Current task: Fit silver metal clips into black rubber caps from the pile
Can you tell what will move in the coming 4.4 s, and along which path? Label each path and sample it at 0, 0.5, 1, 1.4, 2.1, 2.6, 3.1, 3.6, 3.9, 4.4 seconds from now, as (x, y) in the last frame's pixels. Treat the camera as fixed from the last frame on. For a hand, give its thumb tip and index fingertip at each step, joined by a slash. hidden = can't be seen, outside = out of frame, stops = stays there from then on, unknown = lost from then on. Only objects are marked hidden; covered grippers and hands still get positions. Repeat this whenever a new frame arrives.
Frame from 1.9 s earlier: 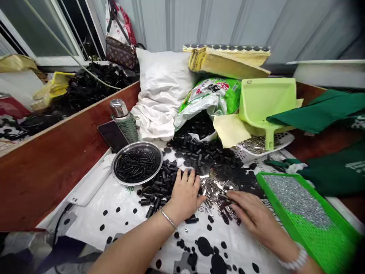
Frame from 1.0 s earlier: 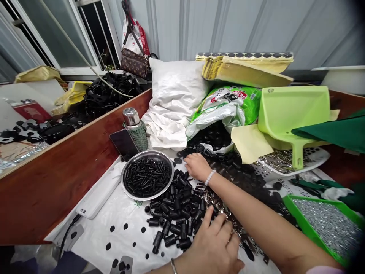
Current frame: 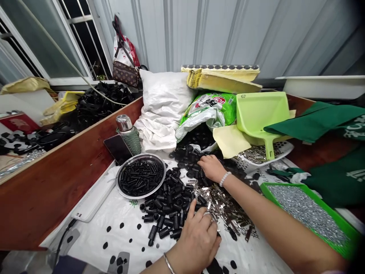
round black rubber cap: hidden hidden hidden hidden (231, 186) (223, 202) (214, 221) (212, 216) (206, 212) (209, 214)
silver metal clip: hidden hidden hidden hidden hidden hidden hidden (228, 194) (218, 201) (218, 214)
left hand: (221, 237)/(218, 227) (215, 228)/(210, 222) (199, 176)/(195, 171) (211, 184)/(206, 178) (225, 200)/(219, 183) (230, 212)/(228, 193) (211, 209)/(224, 220) (205, 209)/(222, 214) (201, 205)/(215, 212) (202, 207)/(219, 218)
right hand: (199, 168)/(199, 163) (200, 169)/(199, 163) (240, 214)/(231, 206) (242, 200)/(237, 193) (233, 181)/(224, 184) (224, 193)/(217, 199) (242, 188)/(242, 187) (234, 191)/(229, 187) (226, 198)/(219, 197) (224, 218)/(220, 212)

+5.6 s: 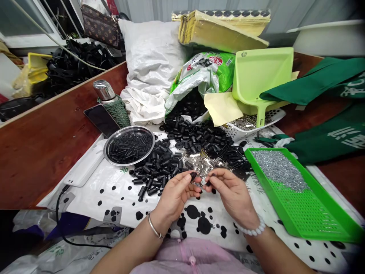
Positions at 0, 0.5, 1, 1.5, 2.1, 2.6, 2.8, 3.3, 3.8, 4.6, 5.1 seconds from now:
round black rubber cap: (193, 176) (194, 183) (194, 182) (205, 195) (200, 190) (201, 188) (201, 188) (199, 182) (200, 183) (197, 191) (204, 178)
silver metal clip: (204, 181) (202, 181) (210, 176) (218, 171) (219, 174) (203, 182) (194, 178) (185, 179) (188, 177) (193, 183) (182, 150)
left hand: (192, 176)/(195, 174) (198, 190)/(198, 176) (199, 189)/(195, 176) (207, 198)/(208, 191) (200, 194)/(202, 184) (204, 187)/(205, 181) (193, 181)/(193, 178) (182, 181)/(185, 174) (186, 176)/(188, 170) (195, 192)/(195, 180) (184, 153)/(184, 149)
right hand: (211, 178)/(211, 175) (202, 182)/(201, 181) (200, 187)/(194, 184) (223, 174)/(222, 161) (227, 174)/(226, 169) (209, 183)/(206, 180) (206, 184)/(202, 176) (198, 185)/(195, 178) (207, 179)/(195, 177) (199, 190)/(193, 186) (229, 184)/(226, 183)

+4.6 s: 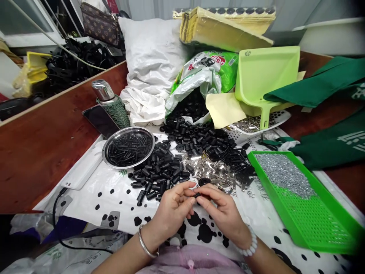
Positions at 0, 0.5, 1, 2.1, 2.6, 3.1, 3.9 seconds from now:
round black rubber cap: (198, 196) (205, 182) stops
round black rubber cap: hidden (227, 194) (238, 188) (218, 179) (211, 185) (204, 191) (225, 207)
silver metal clip: (194, 188) (182, 152) hidden hidden hidden hidden hidden
left hand: (196, 198)/(196, 185) (184, 156)/(184, 151) (198, 142)/(196, 139) (216, 172)/(216, 172) unknown
right hand: (200, 196)/(194, 192) (232, 192)/(229, 190) (239, 186)/(231, 191) (226, 188)/(221, 180) unknown

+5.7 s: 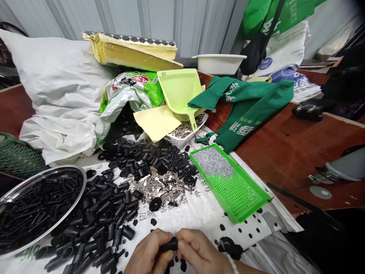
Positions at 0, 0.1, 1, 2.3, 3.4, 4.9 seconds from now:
round black rubber cap: (170, 244) (169, 247) (159, 235) (182, 215) (187, 221) (172, 232)
right hand: (179, 243)/(184, 260) (178, 242)/(182, 263) (167, 227)/(172, 246) (186, 218)/(180, 209) (190, 226)/(184, 214) (176, 238)/(168, 227)

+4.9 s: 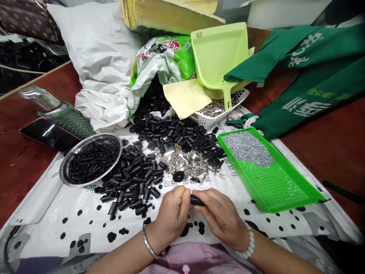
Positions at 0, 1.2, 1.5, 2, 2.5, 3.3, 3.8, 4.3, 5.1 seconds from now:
round black rubber cap: (196, 200) (196, 190) (185, 198) (139, 200) (161, 193) (169, 196) (158, 189) (165, 186) (166, 193)
silver metal clip: hidden hidden hidden hidden hidden hidden hidden (179, 180) (173, 194)
left hand: (188, 191)/(185, 205) (180, 187)/(184, 195) (187, 205)/(187, 193) (142, 202)/(145, 194) (158, 196)/(162, 189) (173, 202)/(174, 185) (162, 192)/(165, 181) (168, 193)/(170, 179) (167, 194)/(172, 180)
right hand: (200, 205)/(193, 195) (198, 195)/(193, 186) (189, 206)/(185, 194) (182, 177)/(176, 173) (167, 145)/(169, 143) (174, 190)/(170, 190) (190, 166)/(188, 169) (185, 176)/(182, 179) (185, 196)/(172, 191)

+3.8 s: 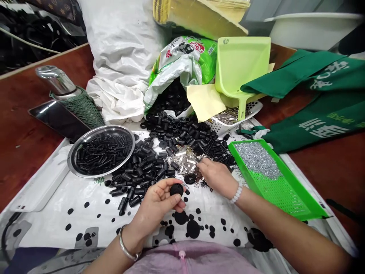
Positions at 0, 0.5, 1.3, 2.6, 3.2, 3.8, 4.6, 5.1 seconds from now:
round black rubber cap: (177, 190) (184, 188) (187, 196) (192, 203) (192, 202) (191, 201) (196, 205) (206, 202)
silver metal clip: hidden (201, 184) (197, 197) (186, 208) hidden hidden hidden hidden
left hand: (184, 194)/(183, 183) (189, 196)/(188, 181) (192, 196)/(191, 183) (197, 218)/(193, 195) (184, 204)/(195, 190) (184, 201)/(191, 197) (187, 203)/(194, 201) (190, 201)/(196, 192)
right hand: (203, 170)/(200, 173) (209, 181)/(203, 183) (209, 201)/(197, 194) (198, 199)/(199, 208) (198, 207)/(195, 200) (191, 212)/(190, 193) (205, 215)/(197, 199) (214, 205)/(210, 202)

